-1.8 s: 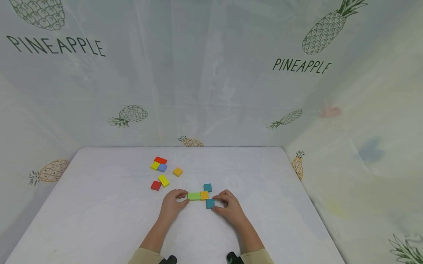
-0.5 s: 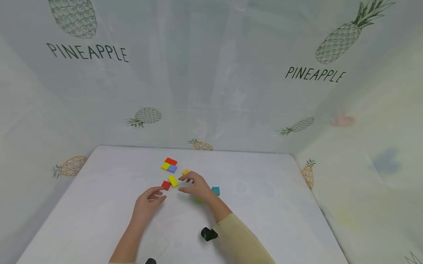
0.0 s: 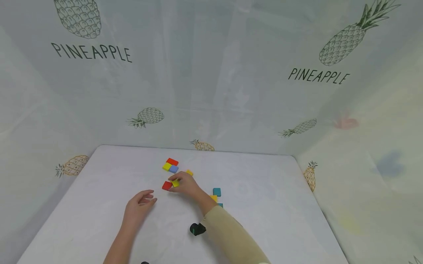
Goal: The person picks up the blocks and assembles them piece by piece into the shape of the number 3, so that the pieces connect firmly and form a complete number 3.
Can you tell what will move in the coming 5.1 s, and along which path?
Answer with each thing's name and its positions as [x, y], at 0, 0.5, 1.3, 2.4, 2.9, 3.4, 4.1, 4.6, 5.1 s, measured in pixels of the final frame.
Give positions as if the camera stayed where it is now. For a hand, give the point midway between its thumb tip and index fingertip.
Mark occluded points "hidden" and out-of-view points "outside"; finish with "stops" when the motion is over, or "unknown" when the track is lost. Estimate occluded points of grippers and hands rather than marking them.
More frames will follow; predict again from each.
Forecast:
red square block: [167, 186] [167, 185] [167, 185] [201, 188] [214, 196] [221, 209] [219, 218] stops
left hand: [153, 197] [149, 198] [149, 197] [185, 193] [197, 194] [200, 201] stops
right hand: [167, 187] [163, 188] [163, 188] [198, 190] [212, 199] [219, 212] [217, 221] stops

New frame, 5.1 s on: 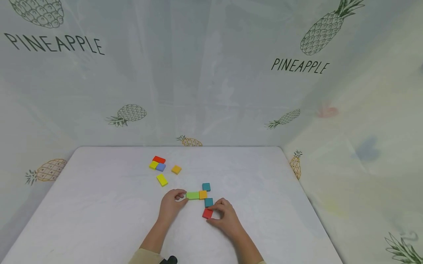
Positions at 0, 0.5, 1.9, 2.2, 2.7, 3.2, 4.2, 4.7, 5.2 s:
yellow rectangular block: [162, 180] [162, 180] [162, 180] [162, 180] [162, 180] [163, 183] [172, 192] [180, 200] [189, 210]
left hand: [187, 199] [187, 199] [187, 198] [179, 194] [167, 188] [165, 188] [175, 197] [184, 206] [194, 215]

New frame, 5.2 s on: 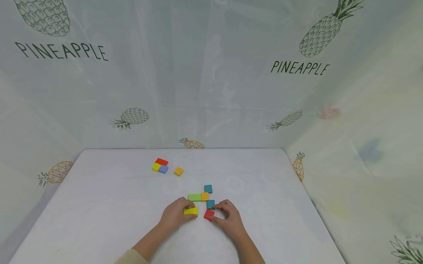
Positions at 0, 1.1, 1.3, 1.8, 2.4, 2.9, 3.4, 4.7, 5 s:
yellow rectangular block: [191, 211] [197, 220] stops
orange square block: [178, 172] [178, 172] [178, 172] [178, 172] [178, 172] [178, 172] [179, 171] [181, 176] [184, 180]
left hand: [195, 217] [201, 226] [202, 227] [202, 227] [199, 218] [181, 190] [178, 176] [181, 179] [185, 184]

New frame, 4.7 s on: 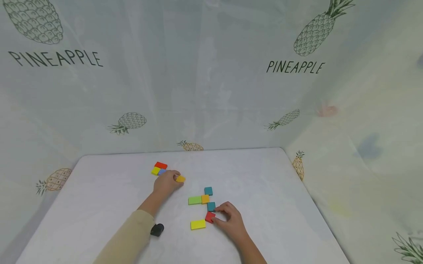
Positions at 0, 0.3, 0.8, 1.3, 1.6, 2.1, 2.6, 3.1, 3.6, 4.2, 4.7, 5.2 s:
orange square block: [180, 179] [184, 182] [188, 194] [187, 207] [185, 216] [184, 225] stops
left hand: [181, 182] [184, 186] [189, 197] [188, 211] [186, 220] [186, 231] [185, 232] [188, 231] [188, 231] [188, 229] [175, 205] [155, 193]
right hand: [213, 217] [213, 217] [213, 217] [212, 217] [212, 217] [213, 217] [212, 217] [212, 217] [212, 217] [212, 216] [194, 198] [172, 187]

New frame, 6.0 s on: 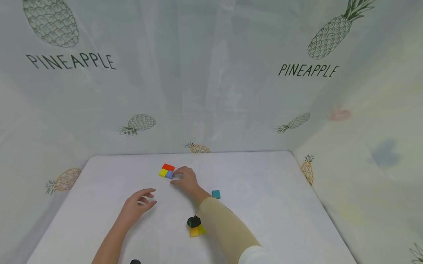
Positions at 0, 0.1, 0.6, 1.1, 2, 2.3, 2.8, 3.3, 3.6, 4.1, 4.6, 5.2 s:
light blue square block: [170, 175] [170, 175] [169, 174] [172, 174] [194, 181] [203, 183] [212, 184] [216, 184] [216, 183] [216, 183] [214, 184] [213, 185]
left hand: [153, 199] [153, 199] [153, 199] [158, 197] [187, 203] [194, 204] [196, 204] stops
right hand: [170, 181] [170, 180] [170, 179] [172, 178] [196, 185] [205, 186] [215, 186] [219, 186] [219, 186] [218, 184] stops

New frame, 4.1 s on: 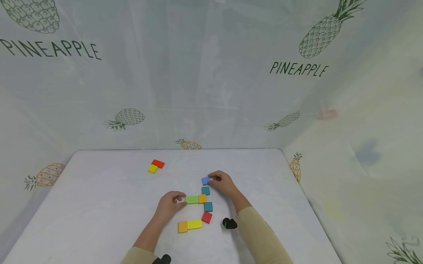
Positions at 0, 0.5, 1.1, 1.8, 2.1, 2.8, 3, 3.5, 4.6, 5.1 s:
left hand: [186, 203] [186, 203] [186, 203] [186, 203] [186, 203] [186, 203] [186, 203] [169, 185] [161, 168] [160, 168]

